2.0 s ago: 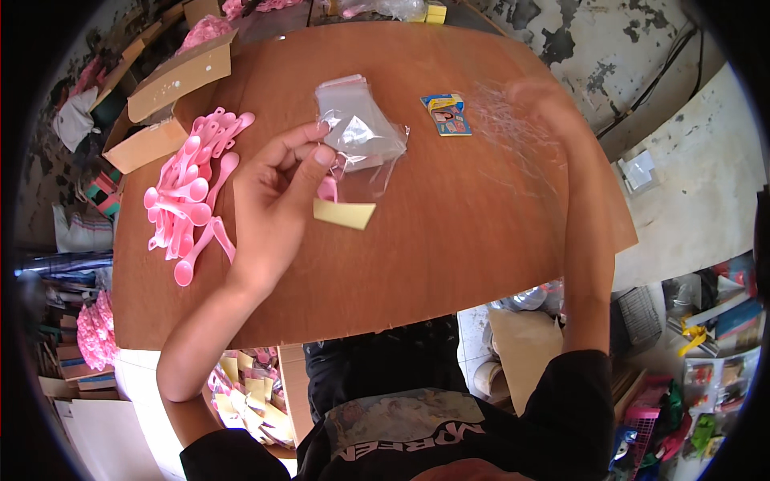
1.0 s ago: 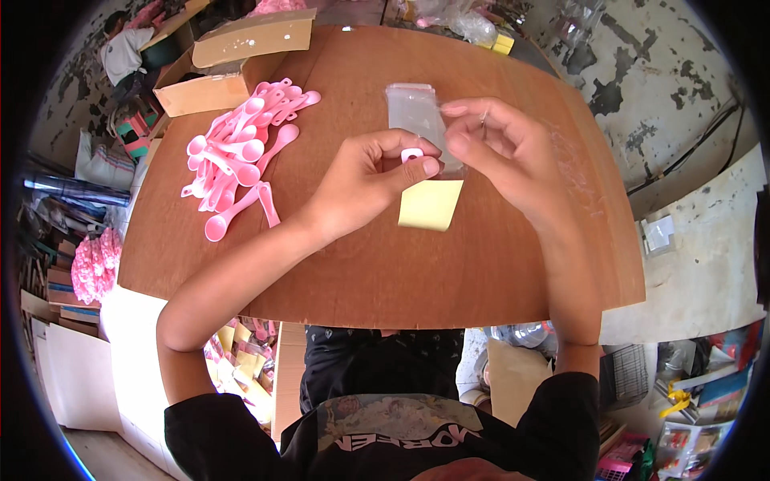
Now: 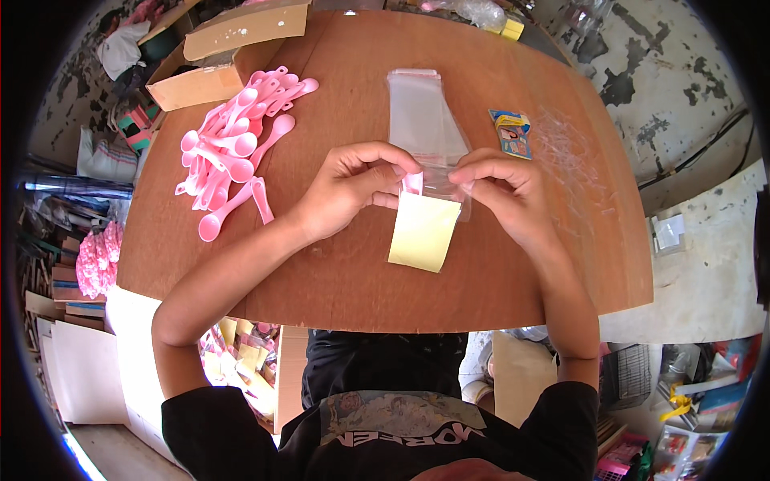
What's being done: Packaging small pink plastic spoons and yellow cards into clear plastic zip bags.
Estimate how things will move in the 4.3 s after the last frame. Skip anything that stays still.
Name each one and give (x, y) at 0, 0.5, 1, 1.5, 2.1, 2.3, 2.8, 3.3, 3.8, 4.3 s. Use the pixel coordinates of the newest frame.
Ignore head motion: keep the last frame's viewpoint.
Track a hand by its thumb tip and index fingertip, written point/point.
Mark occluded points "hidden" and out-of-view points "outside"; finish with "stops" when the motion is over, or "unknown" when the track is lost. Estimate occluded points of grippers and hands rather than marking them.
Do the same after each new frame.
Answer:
clear plastic bag: hidden hidden hidden hidden hidden hidden (422, 120) (438, 103) (444, 91) (435, 92)
yellow card with printed front: (511, 133) (511, 133) (511, 133) (511, 133) (511, 133) (511, 133) (511, 133) (511, 133) (512, 131) (521, 99)
left hand: (398, 170)/(414, 169) (401, 198)/(406, 183) (179, 380)/(174, 372) (226, 368)/(221, 353) (380, 158)/(371, 125) (402, 132)/(388, 120) (386, 125)/(391, 109) (447, 108)/(449, 89) (440, 83)/(443, 74) (433, 81)/(434, 80)
right hand: (468, 184)/(454, 176) (511, 320)/(514, 310) (682, 447)/(652, 431) (441, 166)/(441, 156) (453, 107)/(453, 106) (452, 120)/(455, 128) (433, 135)/(436, 129) (468, 96)/(466, 100) (521, 159)/(520, 145) (554, 97)/(554, 94)

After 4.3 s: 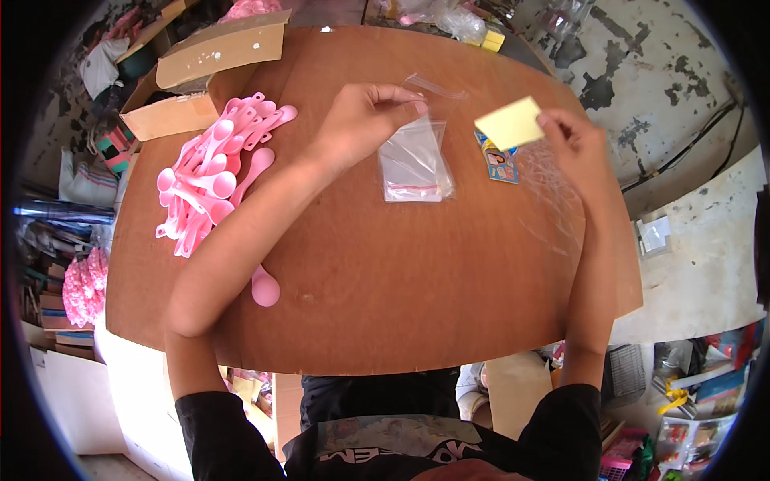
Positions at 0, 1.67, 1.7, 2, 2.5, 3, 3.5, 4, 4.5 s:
clear plastic bag: (421, 120) (415, 136) (417, 134) (424, 125) (413, 129) (413, 146) (390, 128) (314, 67) (290, 60)
yellow card with printed front: (510, 124) (468, 108) (467, 105) (466, 91) (419, 122) (407, 157) (368, 146) (269, 99) (248, 97)
left hand: (420, 109)/(419, 107) (442, 127)/(439, 126) (442, 127)/(439, 126) (432, 113)/(429, 112) (431, 100)/(428, 100) (436, 113)/(440, 104) (430, 74)/(435, 69) (328, 71)/(326, 33) (293, 54)/(297, 14)
right hand: (544, 120)/(544, 116) (533, 113)/(528, 96) (520, 106)/(513, 87) (503, 76)/(498, 60) (461, 102)/(457, 90) (444, 137)/(437, 126) (422, 111)/(412, 102) (355, 34)/(363, 14) (256, 191)/(251, 177)

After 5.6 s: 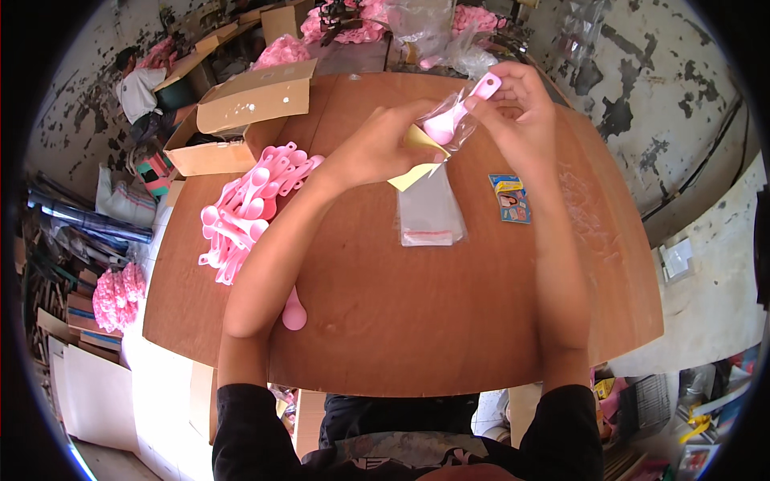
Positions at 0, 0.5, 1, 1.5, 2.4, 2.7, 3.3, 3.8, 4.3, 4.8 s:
clear plastic bag: (433, 142) (477, 144) (457, 180) (433, 186) (433, 157) (433, 158) (445, 142) (425, 131) (430, 138) (430, 152)
yellow card with printed front: (417, 160) (467, 164) (449, 199) (410, 202) (422, 177) (425, 178) (447, 168) (423, 158) (430, 155) (430, 167)
pink plastic spoon: (461, 111) (485, 132) (472, 160) (455, 183) (459, 141) (457, 139) (461, 144) (437, 119) (442, 117) (447, 113)
left hand: (442, 158)/(443, 117) (452, 142)/(446, 91) (465, 122)/(475, 123) (460, 155)/(475, 145) (444, 105)/(447, 104) (436, 100)/(439, 97) (455, 156)/(447, 97) (442, 136)/(441, 92) (418, 93)/(424, 89) (412, 92)/(420, 79)
right hand: (472, 95)/(488, 72) (497, 107)/(493, 94) (489, 119)/(481, 109) (490, 139)/(489, 132) (584, 154)/(585, 150) (472, 101)/(461, 102) (460, 93)/(461, 94) (449, 107)/(444, 104) (457, 101)/(451, 98) (470, 105)/(460, 96)

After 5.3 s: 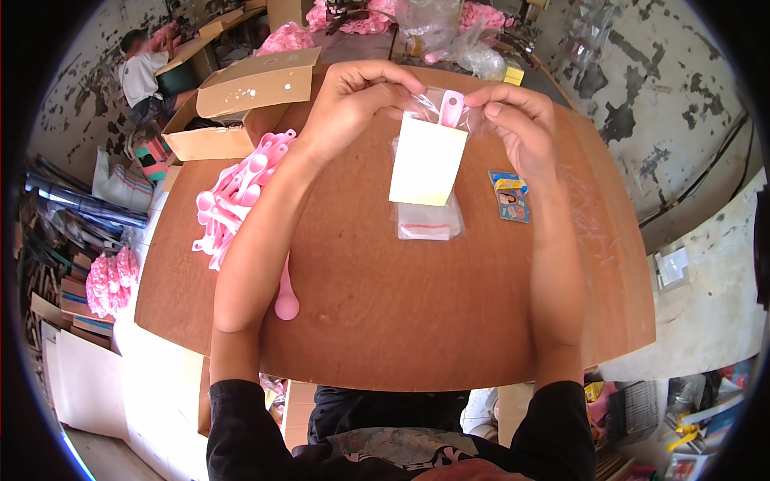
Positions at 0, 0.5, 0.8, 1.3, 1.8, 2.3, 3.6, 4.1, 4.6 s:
clear plastic bag: (431, 147) (427, 139) (395, 164) hidden hidden hidden hidden hidden hidden
yellow card with printed front: (427, 161) (422, 154) (390, 184) hidden hidden hidden hidden hidden hidden
pink plastic spoon: (450, 112) (451, 108) (421, 119) hidden hidden hidden hidden hidden hidden
clear plastic bag: hidden hidden hidden (414, 193) (425, 195) (422, 190) (425, 145) (419, 163) (416, 176)
yellow card with printed front: (510, 196) (510, 196) (510, 196) (510, 196) (510, 196) hidden (509, 196) (463, 100) (431, 157)
left hand: (406, 88)/(420, 86) (416, 89)/(420, 63) (391, 138)/(407, 93) (233, 396)/(218, 379) (310, 335)/(302, 318) (388, 241)/(397, 230) (424, 145)/(424, 129) (421, 156)/(425, 137) (430, 162)/(429, 142)
right hand: (485, 103)/(469, 100) (461, 125)/(462, 98) (461, 136)/(457, 80) (432, 142)/(423, 131) (436, 208)/(438, 199) (430, 203)/(431, 198) (534, 209)/(530, 204) (507, 92)/(502, 87) (455, 137)/(456, 138)

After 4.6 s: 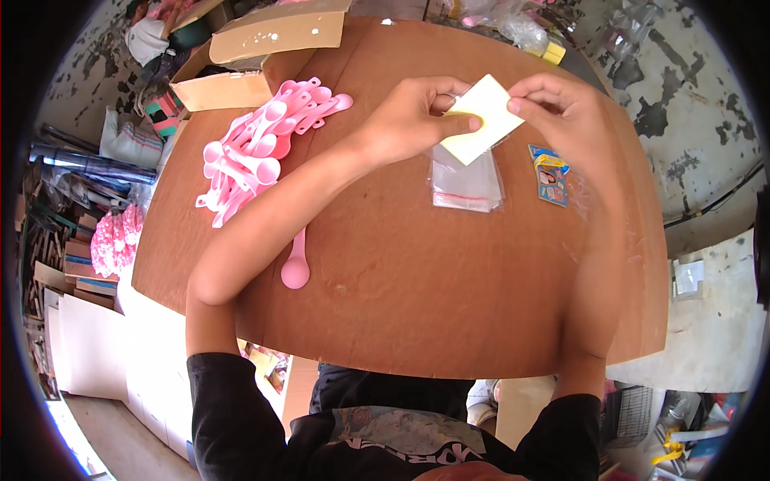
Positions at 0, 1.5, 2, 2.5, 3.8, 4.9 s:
clear plastic bag: (463, 138) (431, 138) (377, 66) (416, 79) (453, 139) (463, 158)
yellow card with printed front: (481, 119) (406, 169) (352, 111) (383, 125) (422, 164) (430, 180)
pink plastic spoon: (296, 259) (296, 259) (292, 250) (425, 154) (474, 124) (486, 154)
left hand: (478, 124)/(477, 103) (468, 144)/(477, 93) (403, 54)/(404, 10) (428, 94)/(441, 40) (469, 94)/(476, 94) (476, 117)/(489, 111)
right hand: (513, 101)/(512, 103) (461, 139)/(454, 126) (321, 216)/(301, 212) (462, 132)/(455, 127) (491, 89)/(497, 73) (515, 109)/(515, 101)

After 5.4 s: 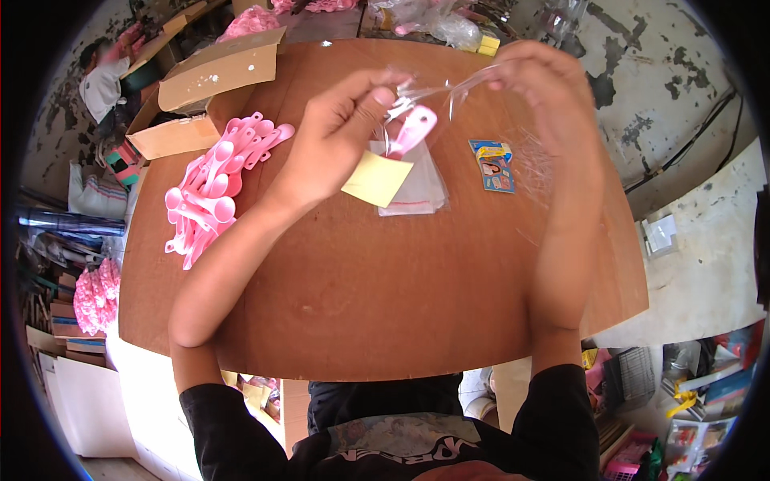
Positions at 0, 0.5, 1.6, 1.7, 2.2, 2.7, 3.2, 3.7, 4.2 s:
clear plastic bag: (391, 147) (386, 133) (402, 116) (401, 112) (401, 127) (399, 139) (386, 139) (385, 128) (356, 153)
yellow card with printed front: (375, 178) (367, 162) (396, 147) (395, 148) (400, 154) (397, 157) (384, 154) (381, 143) (354, 175)
pink plastic spoon: (409, 133) (402, 117) (410, 105) (414, 103) (413, 100) (415, 103) (404, 103) (403, 96) (378, 112)
left hand: (393, 91)/(414, 83) (386, 77)/(396, 83) (414, 124)/(402, 82) (414, 111)/(404, 77) (376, 83)/(384, 74) (363, 93)/(382, 81) (365, 90)/(373, 85) (362, 84)/(369, 49) (335, 137)/(328, 81)
right hand: (507, 71)/(499, 73) (548, 121)/(547, 114) (427, 83)/(421, 79) (432, 80)/(424, 80) (434, 82)/(421, 71) (443, 92)/(425, 87) (425, 95)/(417, 89) (420, 106)/(419, 91) (397, 125)/(401, 44)

